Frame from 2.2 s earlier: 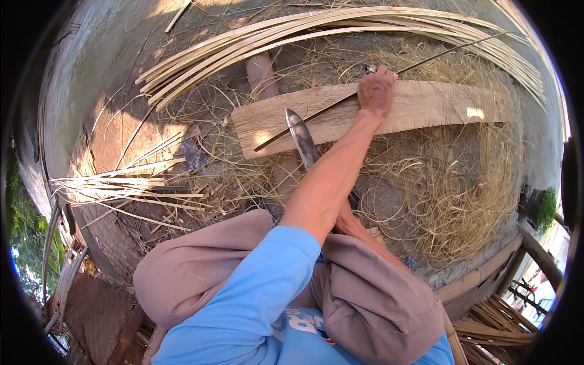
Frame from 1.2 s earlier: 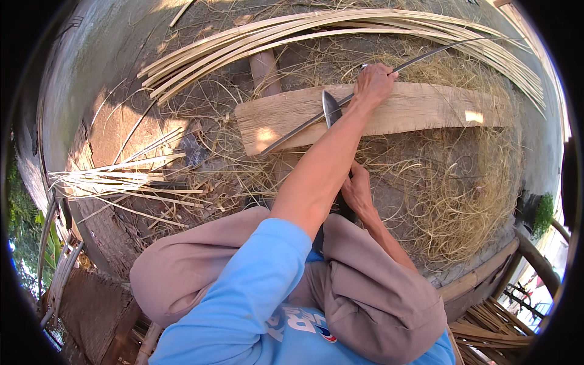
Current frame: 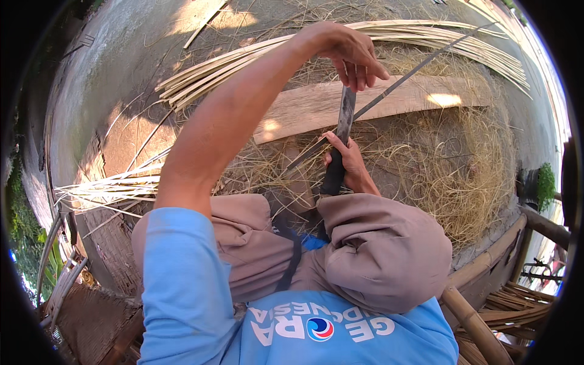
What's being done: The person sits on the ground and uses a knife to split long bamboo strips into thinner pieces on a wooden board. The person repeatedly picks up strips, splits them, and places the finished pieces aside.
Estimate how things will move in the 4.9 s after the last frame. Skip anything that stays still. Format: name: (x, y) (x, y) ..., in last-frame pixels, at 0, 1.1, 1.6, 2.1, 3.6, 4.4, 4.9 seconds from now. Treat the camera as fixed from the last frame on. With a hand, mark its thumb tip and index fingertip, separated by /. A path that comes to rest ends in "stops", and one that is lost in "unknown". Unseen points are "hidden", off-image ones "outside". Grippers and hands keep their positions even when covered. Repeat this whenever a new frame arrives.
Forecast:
large knife with black handle: (342, 132) (336, 138) (353, 118) (366, 125) (367, 119) (312, 157) (378, 112)
long bamboo strip, dark on one side: (389, 90) (396, 87) (369, 82) (361, 91) (365, 95) (365, 91) (354, 99)
left hand: (390, 84)/(368, 88) (305, 152)/(302, 168) (269, 157)/(265, 167) (254, 171)/(249, 181) (254, 176)/(252, 176) (280, 155)/(274, 169) (255, 167)/(245, 182)
right hand: (330, 134)/(325, 138) (324, 145)/(326, 149) (351, 135)/(362, 142) (358, 150)/(373, 155) (366, 130)/(373, 144) (328, 166)/(342, 170) (370, 131)/(379, 145)

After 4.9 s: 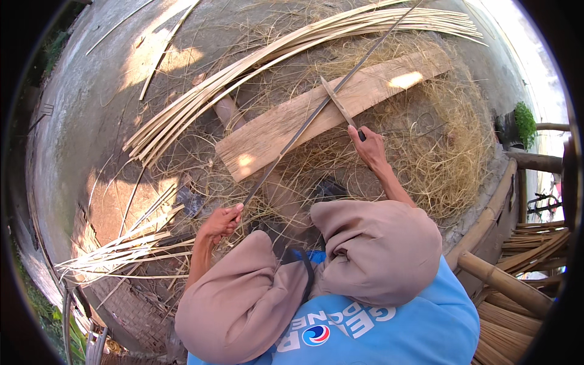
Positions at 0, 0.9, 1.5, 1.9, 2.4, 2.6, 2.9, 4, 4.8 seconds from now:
large knife with black handle: (346, 114) (331, 123) (382, 91) (295, 174) (314, 136) (347, 117) (327, 139) (311, 155) (347, 105)
long bamboo strip, dark on one side: (319, 109) (303, 131) (292, 154) (299, 143) (295, 150) (297, 153) (300, 150) (289, 156) (289, 149)
left hand: (242, 203)/(237, 219) (256, 193)/(250, 202) (218, 245)/(217, 246) (249, 205)/(245, 197) (252, 203)/(249, 204) (255, 201)/(251, 202) (251, 210)/(248, 212) (232, 221)/(225, 236) (233, 211)/(223, 229)
right hand: (344, 135)/(355, 145) (329, 151)/(345, 159) (379, 105)/(389, 121) (314, 178)/(328, 178) (332, 150)/(345, 157) (358, 133)/(371, 144) (344, 149)/(358, 157) (338, 152)/(351, 159) (353, 123)/(364, 137)

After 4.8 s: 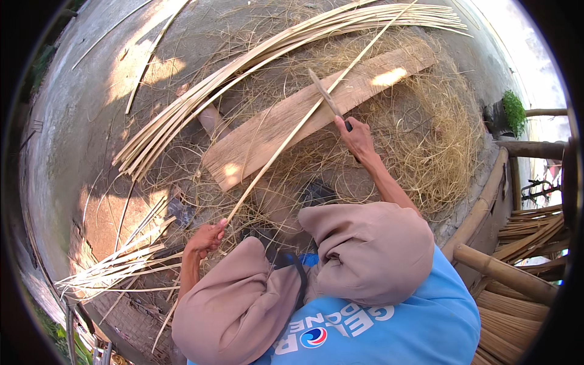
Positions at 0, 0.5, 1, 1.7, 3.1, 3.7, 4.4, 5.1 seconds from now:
large knife with black handle: (332, 106) (317, 127) (299, 165) (385, 87) (358, 103) (345, 117) (354, 109) (329, 124)
long bamboo strip, dark on one side: (276, 154) (268, 162) (266, 170) (276, 175) (272, 165) (268, 169) (278, 161) (265, 170)
left hand: (224, 220)/(216, 238) (224, 221)/(222, 234) (220, 235)/(217, 246) (212, 246)/(210, 243) (216, 236)/(211, 245) (220, 234)/(213, 243) (250, 204)/(243, 189) (226, 222)/(224, 217)
right hand: (339, 124)/(351, 137) (333, 141)/(345, 152) (325, 156)/(341, 159) (379, 103)/(385, 122) (360, 115)/(368, 134) (350, 139)/(362, 150) (350, 122)/(356, 140) (342, 141)/(352, 152)

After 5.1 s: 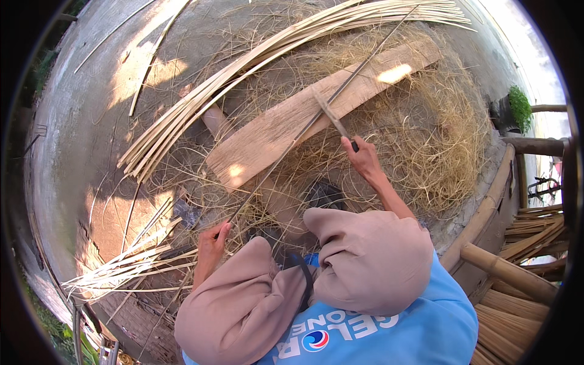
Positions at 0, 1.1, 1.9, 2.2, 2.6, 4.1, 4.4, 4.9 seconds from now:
large knife with black handle: (336, 122) (324, 141) (354, 106) (356, 101) (337, 124) (343, 123) (349, 114) (356, 111)
long bamboo strip, dark on one side: (271, 170) (269, 161) (265, 171) (260, 181) (277, 175) (266, 178) (261, 182) (254, 193)
left hand: (232, 223)/(230, 217) (246, 203)/(239, 211) (220, 240)/(215, 248) (202, 263)/(199, 264) (243, 216)/(240, 203) (216, 233)/(213, 241) (201, 253)/(198, 262) (180, 285)/(175, 279)
right hand: (349, 140)/(359, 150) (331, 168)/(347, 173) (362, 124)/(374, 137) (367, 114)/(380, 127) (343, 144)/(350, 155) (342, 147)/(355, 155) (343, 149)/(358, 153) (365, 126)/(376, 140)

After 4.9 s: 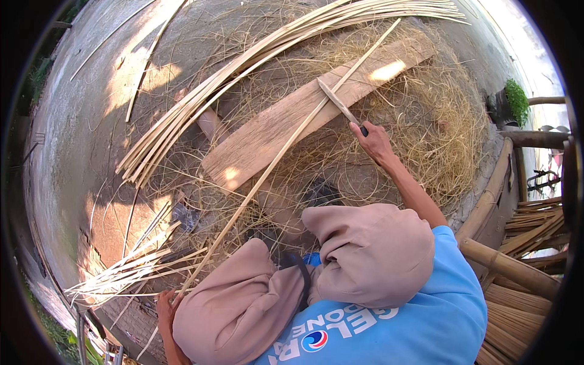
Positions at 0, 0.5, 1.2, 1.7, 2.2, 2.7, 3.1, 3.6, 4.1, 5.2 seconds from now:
large knife with black handle: (344, 109) (290, 188) (324, 117) (293, 179) (333, 112) (337, 112) (367, 85) (386, 77) (394, 83) (301, 175)
long bamboo strip, dark on one side: (249, 197) (257, 184) (245, 194) (244, 202) (244, 198) hidden hidden hidden (231, 178) (258, 195)
left hand: (182, 292)/(177, 286) (247, 203)/(244, 195) (210, 245)/(209, 238) (220, 246)/(218, 254) (217, 247)/(216, 253) unknown
right hand: (353, 124)/(366, 137) (308, 188)/(323, 189) (343, 127)/(356, 134) (316, 177)/(331, 173) (334, 136)/(346, 142) (344, 134)/(356, 135) (365, 103)/(376, 116) (377, 85)/(387, 102) (394, 88)/(381, 101) (327, 164)/(340, 169)

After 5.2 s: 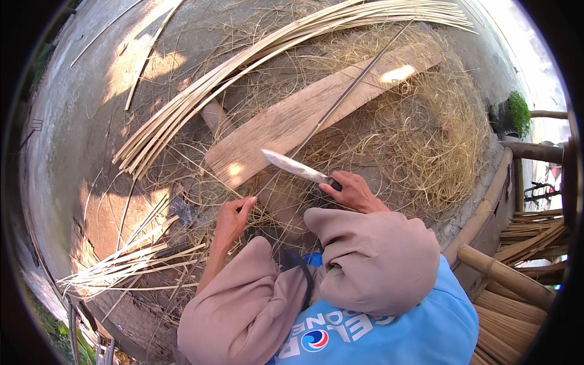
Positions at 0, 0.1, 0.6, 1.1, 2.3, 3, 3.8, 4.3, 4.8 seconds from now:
large knife with black handle: (306, 172) (349, 111) (385, 82) (329, 144) (338, 134) (342, 115) (325, 127) (341, 130) (401, 83)
long bamboo strip, dark on one side: (261, 190) (257, 187) (244, 199) (250, 195) (234, 211) (239, 214) (230, 220) (229, 216) (230, 213)
left hand: (253, 199)/(251, 196) (247, 199)/(245, 199) (209, 237)/(208, 235) (248, 203)/(240, 209) (259, 184)/(257, 196) (240, 214)/(235, 221) (268, 180)/(261, 170) (265, 182)/(262, 179) (258, 183)/(257, 182)
right hand: (333, 163)/(345, 168) (345, 133)/(355, 146) (388, 90)/(393, 110) (334, 165)/(346, 170) (340, 145)/(349, 163) (353, 131)/(367, 143) (332, 148)/(340, 162) (345, 148)/(354, 157) (401, 86)/(403, 106)

